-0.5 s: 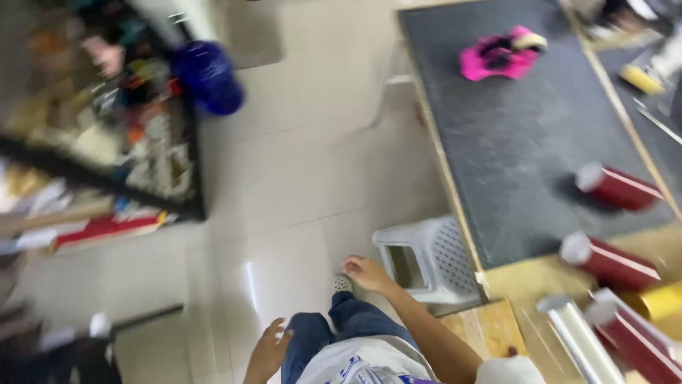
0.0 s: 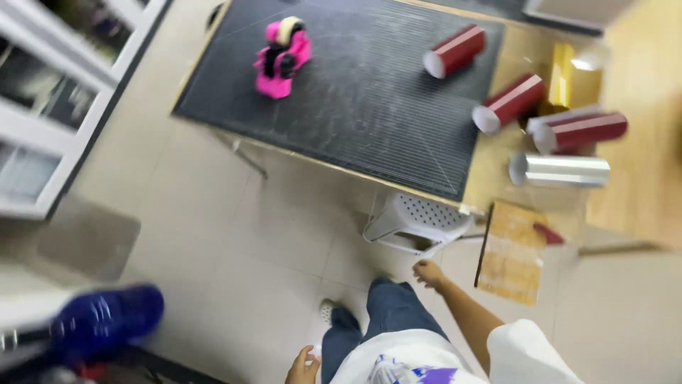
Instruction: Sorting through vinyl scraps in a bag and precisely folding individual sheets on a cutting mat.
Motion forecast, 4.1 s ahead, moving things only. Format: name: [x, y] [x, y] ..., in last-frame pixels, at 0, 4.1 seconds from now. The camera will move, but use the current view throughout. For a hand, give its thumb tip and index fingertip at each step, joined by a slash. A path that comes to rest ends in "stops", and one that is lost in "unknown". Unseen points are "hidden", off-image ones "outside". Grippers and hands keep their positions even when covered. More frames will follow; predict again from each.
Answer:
right hand: [415, 267]/[411, 269] [552, 100]/[530, 101]

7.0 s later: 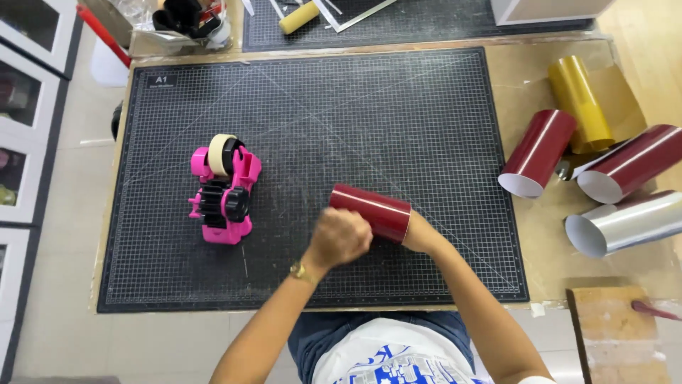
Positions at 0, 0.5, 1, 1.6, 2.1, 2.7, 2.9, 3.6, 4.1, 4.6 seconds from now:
maroon glossy vinyl sheet: [370, 212] [368, 202] [373, 195] [373, 196] [376, 200] [373, 201] [379, 198] [376, 197] [370, 196] [365, 217]
left hand: [369, 230]/[367, 224] [367, 235]/[365, 217] [372, 225]/[369, 212] [374, 222]/[377, 213] [373, 224]/[375, 223] [369, 235]/[367, 243] [367, 229]/[371, 227] [367, 223]/[371, 231] [374, 233]/[375, 223] [358, 241]/[364, 236]
right hand: [371, 225]/[367, 213] [374, 233]/[375, 224] [382, 226]/[376, 211] [384, 234]/[383, 215] [385, 235]/[385, 225] [384, 234]/[384, 227] [385, 232]/[386, 224] [385, 233]/[386, 228] [382, 230]/[383, 213] [374, 244]/[375, 239]

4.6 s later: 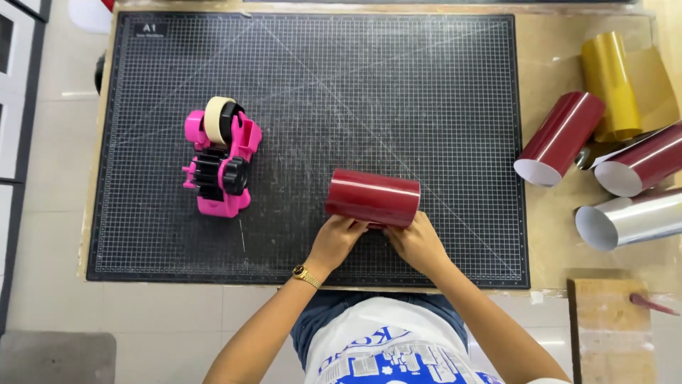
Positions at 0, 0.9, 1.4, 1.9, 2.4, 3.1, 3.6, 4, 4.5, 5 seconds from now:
maroon glossy vinyl sheet: [373, 198] [374, 200] [371, 193] [370, 190] [369, 190] [361, 195] [363, 188] [363, 188] [364, 189] [369, 190]

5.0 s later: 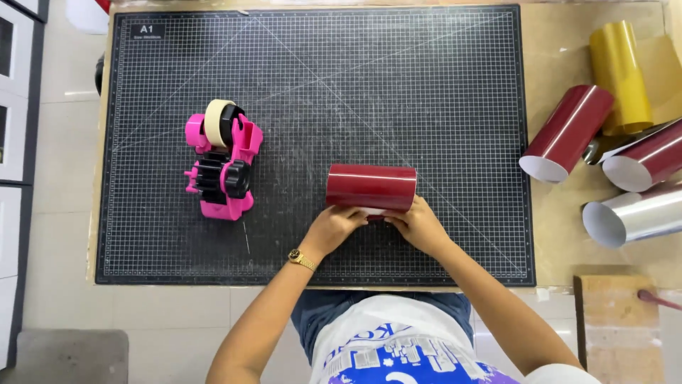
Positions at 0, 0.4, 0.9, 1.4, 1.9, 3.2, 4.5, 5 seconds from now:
maroon glossy vinyl sheet: [371, 189] [370, 189] [373, 189] [367, 190] [369, 185] [371, 182] [373, 177] [373, 175]
left hand: [367, 221]/[363, 220] [366, 217]/[368, 216] [374, 222]/[369, 218] [373, 218]/[368, 217] [375, 212]/[372, 211] [371, 210]/[371, 207] [367, 202]/[368, 198] [365, 198]/[367, 196]
right hand: [385, 215]/[380, 213] [387, 219]/[383, 215] [390, 220]/[384, 216] [381, 218]/[382, 214] [382, 214]/[381, 210] [383, 213]/[382, 207] [383, 201]/[382, 201] [382, 201]/[381, 195]

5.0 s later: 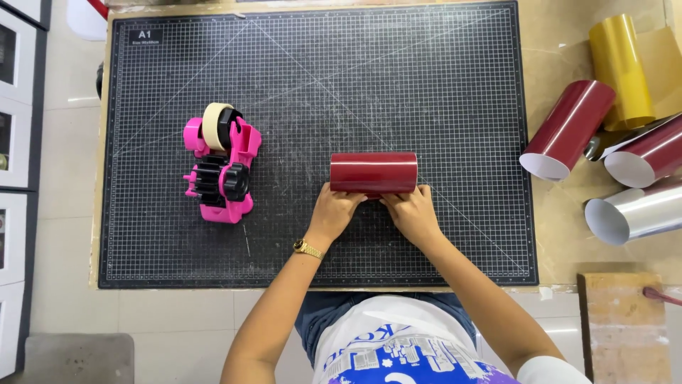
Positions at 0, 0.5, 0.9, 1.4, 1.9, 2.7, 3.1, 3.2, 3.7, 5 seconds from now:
maroon glossy vinyl sheet: [373, 173] [376, 171] [374, 172] [374, 172] [373, 168] [371, 161] [368, 155] [368, 151] [371, 144] [372, 129]
left hand: [365, 196]/[367, 195] [366, 195]/[366, 194] [363, 197]/[368, 190] [370, 210]/[369, 186] [371, 204]/[368, 182] [376, 197]/[368, 175] [379, 185]/[367, 166] [378, 185]/[366, 161] [379, 174]/[370, 149] [375, 154]/[371, 125]
right hand: [383, 199]/[382, 194] [385, 197]/[382, 192] [387, 199]/[379, 189] [387, 196]/[379, 186] [384, 193]/[379, 183] [383, 186]/[378, 180] [383, 180]/[374, 177] [382, 180]/[375, 178] [387, 178]/[385, 172] [389, 165]/[388, 158]

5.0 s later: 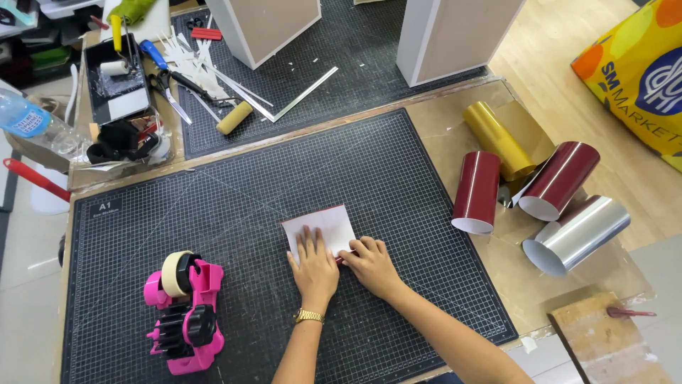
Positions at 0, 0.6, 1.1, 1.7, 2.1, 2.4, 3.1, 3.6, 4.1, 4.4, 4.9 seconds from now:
maroon glossy vinyl sheet: [320, 233] [324, 249] [323, 255] [321, 251] [318, 250] [316, 243] [312, 231] [312, 221] [312, 207] [304, 210] [315, 201]
left hand: [329, 253]/[319, 229] [337, 270]/[330, 252] [332, 275]/[329, 269] [331, 275]/[327, 269] [338, 283]/[323, 262] [332, 276]/[320, 250] [324, 249]/[313, 224] [315, 228]/[306, 206] [303, 192]/[293, 174] [304, 217]/[301, 207] [310, 217]/[309, 212]
right hand: [343, 260]/[341, 254] [342, 262]/[341, 259] [341, 271]/[339, 264] [337, 266]/[336, 259] [334, 257]/[335, 254] [335, 255]/[334, 250] [323, 252]/[323, 231] [315, 233]/[318, 210] [307, 201]/[308, 183] [304, 193]/[303, 174] [334, 184]/[338, 172]

